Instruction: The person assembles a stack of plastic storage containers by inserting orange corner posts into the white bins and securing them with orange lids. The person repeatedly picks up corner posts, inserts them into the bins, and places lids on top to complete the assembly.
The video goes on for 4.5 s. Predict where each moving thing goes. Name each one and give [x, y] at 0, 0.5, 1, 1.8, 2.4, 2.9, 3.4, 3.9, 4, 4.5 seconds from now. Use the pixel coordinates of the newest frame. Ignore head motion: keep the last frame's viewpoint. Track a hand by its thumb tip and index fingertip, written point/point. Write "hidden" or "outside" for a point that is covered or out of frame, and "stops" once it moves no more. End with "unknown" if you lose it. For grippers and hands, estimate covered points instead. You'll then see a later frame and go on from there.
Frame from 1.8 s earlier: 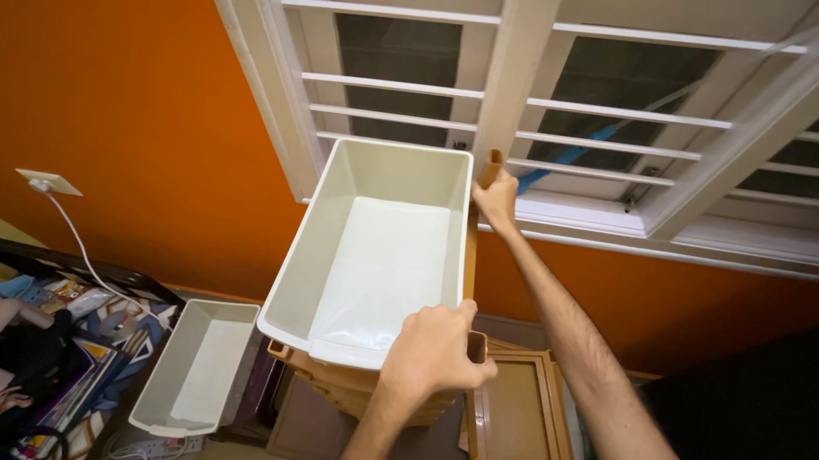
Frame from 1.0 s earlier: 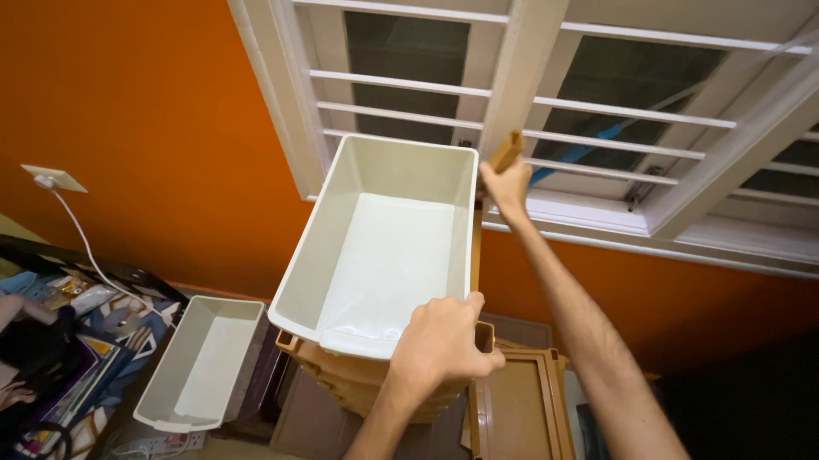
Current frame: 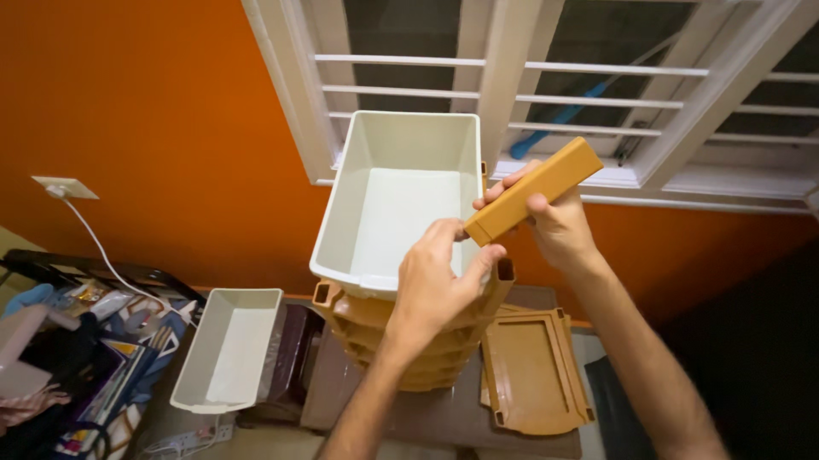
orange plastic corner post: [534, 192] [467, 229] [302, 250] [293, 163] [337, 139] [352, 135] [346, 133] [341, 115] [334, 108] [270, 267]
left hand: [501, 252]/[469, 235] [445, 278]/[426, 212] [342, 265]/[333, 248] [310, 173]/[301, 157] [350, 157]/[348, 145] [349, 158]/[345, 137] [350, 158]/[342, 134] [346, 140]/[343, 120] [339, 131]/[337, 110] [288, 293]/[287, 268]
right hand: [534, 200]/[510, 183] [443, 272]/[430, 240] [485, 269]/[497, 223] [472, 290]/[483, 282] [488, 303]/[491, 300] [484, 303]/[489, 306] [486, 308]/[490, 309] [488, 305]/[495, 301] [483, 307]/[492, 301] [483, 297]/[489, 298]

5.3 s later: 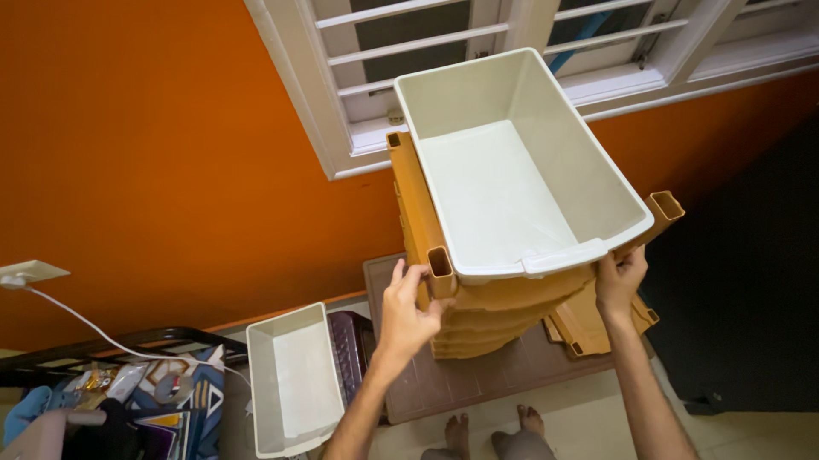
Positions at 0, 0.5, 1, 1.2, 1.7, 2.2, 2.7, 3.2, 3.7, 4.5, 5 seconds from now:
left hand: [446, 296]/[436, 271] [447, 294]/[436, 264] [449, 293]/[439, 261] [450, 293]/[439, 257] [434, 295]/[426, 280] [712, 287]/[721, 282] outside outside outside outside outside
right hand: [603, 242]/[610, 238] [601, 241]/[607, 235] [601, 243]/[608, 235] [597, 246]/[604, 235] [587, 256]/[604, 238] outside outside outside outside outside outside/[806, 110]

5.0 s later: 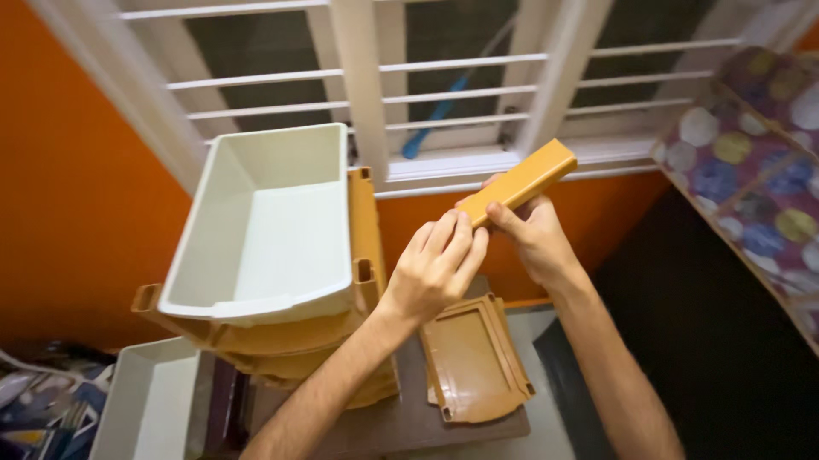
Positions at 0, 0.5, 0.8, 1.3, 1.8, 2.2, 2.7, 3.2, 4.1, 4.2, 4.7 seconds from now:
orange plastic corner post: [517, 184] [412, 179] [408, 187] [400, 154] [380, 142] [371, 141] [368, 142] [376, 128] [139, 192] [71, 185] [115, 157]
left hand: [472, 245]/[478, 224] [374, 275]/[335, 273] [362, 269]/[337, 295] [343, 264]/[339, 290] [340, 266]/[340, 288] [340, 264]/[341, 286] [341, 265]/[340, 287] [342, 269]/[342, 289] [176, 212]/[171, 171] [136, 203]/[125, 162] [151, 165]/[132, 145]
right hand: [493, 207]/[487, 189] [399, 188]/[393, 192] [396, 190]/[393, 197] [385, 162]/[389, 162] [369, 165]/[378, 146] [367, 166]/[374, 145] [367, 168]/[374, 147] [363, 145]/[371, 131] [206, 199]/[206, 220] [220, 209]/[218, 197] [454, 270]/[428, 267]

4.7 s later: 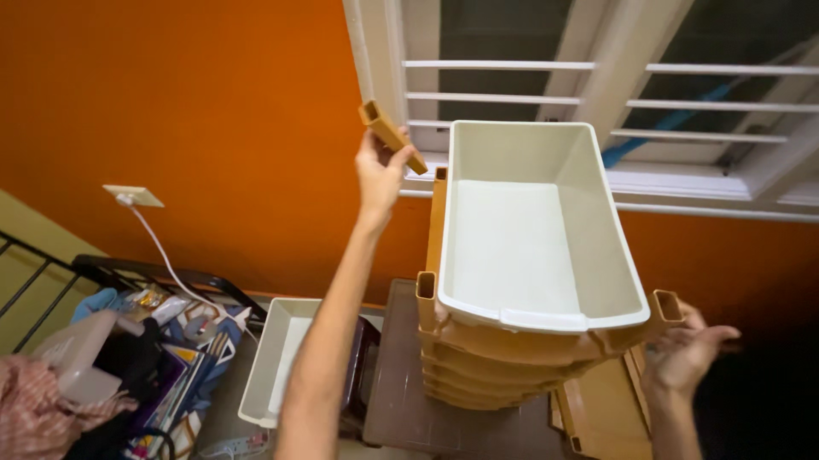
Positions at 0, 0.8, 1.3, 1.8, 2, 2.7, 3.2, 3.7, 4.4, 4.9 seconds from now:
orange plastic corner post: [393, 138] [442, 144] [447, 144] [443, 142] [444, 141] [443, 145] [444, 139] stops
left hand: [408, 149]/[395, 126] [445, 159]/[441, 134] [446, 164]/[444, 140] [442, 164]/[439, 141] [442, 163]/[441, 140] [442, 144]/[443, 123] [413, 233]/[415, 219] [420, 287]/[434, 291] [427, 341]/[423, 314] [454, 370]/[430, 330]
right hand: [731, 327]/[673, 310] [691, 337]/[638, 321] [684, 337]/[633, 323] [685, 336]/[640, 323] [685, 337]/[639, 323] [688, 339]/[650, 313] [710, 351]/[664, 317] [691, 306]/[647, 306] [678, 371]/[644, 333] [578, 368]/[600, 346]

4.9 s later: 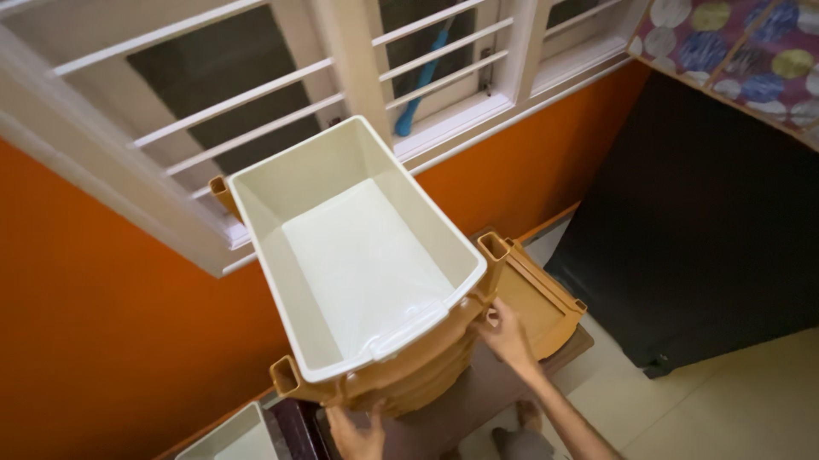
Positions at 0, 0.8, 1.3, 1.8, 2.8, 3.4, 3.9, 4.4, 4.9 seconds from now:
orange plastic corner post: hidden outside outside outside outside [542, 127] [411, 143] [383, 135] [378, 137]
right hand: [470, 321]/[475, 292] [774, 170]/[786, 154] outside outside outside [542, 138]/[527, 127] [407, 149]/[405, 135] [382, 146]/[374, 119] [379, 153]/[371, 133]

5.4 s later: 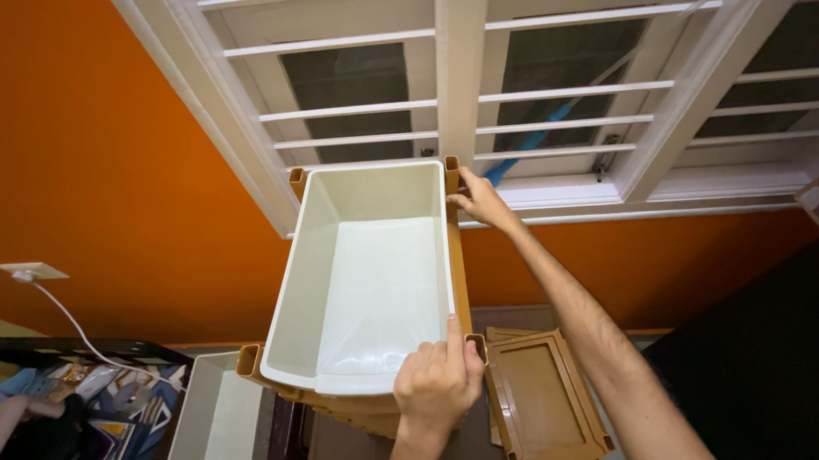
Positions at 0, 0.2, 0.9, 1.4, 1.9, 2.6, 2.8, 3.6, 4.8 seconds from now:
orange plastic corner post: [452, 180] [455, 175] outside outside outside outside outside hidden hidden
orange plastic corner post: outside outside outside outside outside outside outside [808, 323] [503, 207]
left hand: [467, 340]/[450, 313] [466, 337]/[451, 310] [438, 327]/[436, 302] [756, 350]/[751, 323] outside outside outside [690, 315]/[714, 335] [520, 346]/[488, 316]
right hand: [450, 196]/[451, 175] [453, 186]/[455, 159] outside outside outside outside outside outside/[805, 285] [482, 218]/[492, 207]

